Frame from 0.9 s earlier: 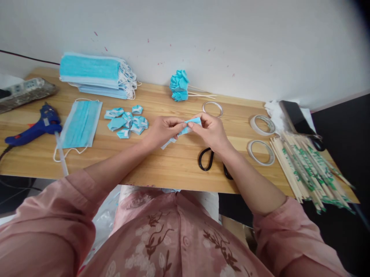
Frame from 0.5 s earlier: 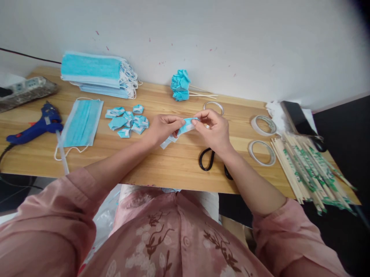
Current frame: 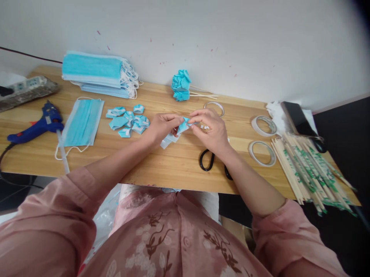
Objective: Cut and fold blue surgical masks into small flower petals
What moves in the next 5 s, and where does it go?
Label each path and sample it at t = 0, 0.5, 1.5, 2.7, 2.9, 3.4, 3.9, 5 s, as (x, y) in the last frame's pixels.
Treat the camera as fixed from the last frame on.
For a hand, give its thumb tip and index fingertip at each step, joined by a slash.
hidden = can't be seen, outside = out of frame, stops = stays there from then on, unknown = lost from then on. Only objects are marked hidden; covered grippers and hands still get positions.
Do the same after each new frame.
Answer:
small blue mask piece: (184, 125) (184, 124) (188, 123) (189, 120) (189, 120) (189, 123) (192, 128) (186, 119)
left hand: (187, 120)/(183, 127) (190, 119)/(184, 126) (190, 118)/(183, 126) (186, 117)/(180, 123) (186, 115)/(182, 123) (192, 124)/(181, 129) (196, 128)/(182, 135) (190, 117)/(179, 125)
right hand: (191, 124)/(188, 125) (191, 124)/(188, 126) (184, 127)/(188, 130) (190, 123)/(196, 129) (191, 123)/(196, 129) (190, 125)/(196, 131) (187, 124)/(190, 127) (185, 136)/(194, 140)

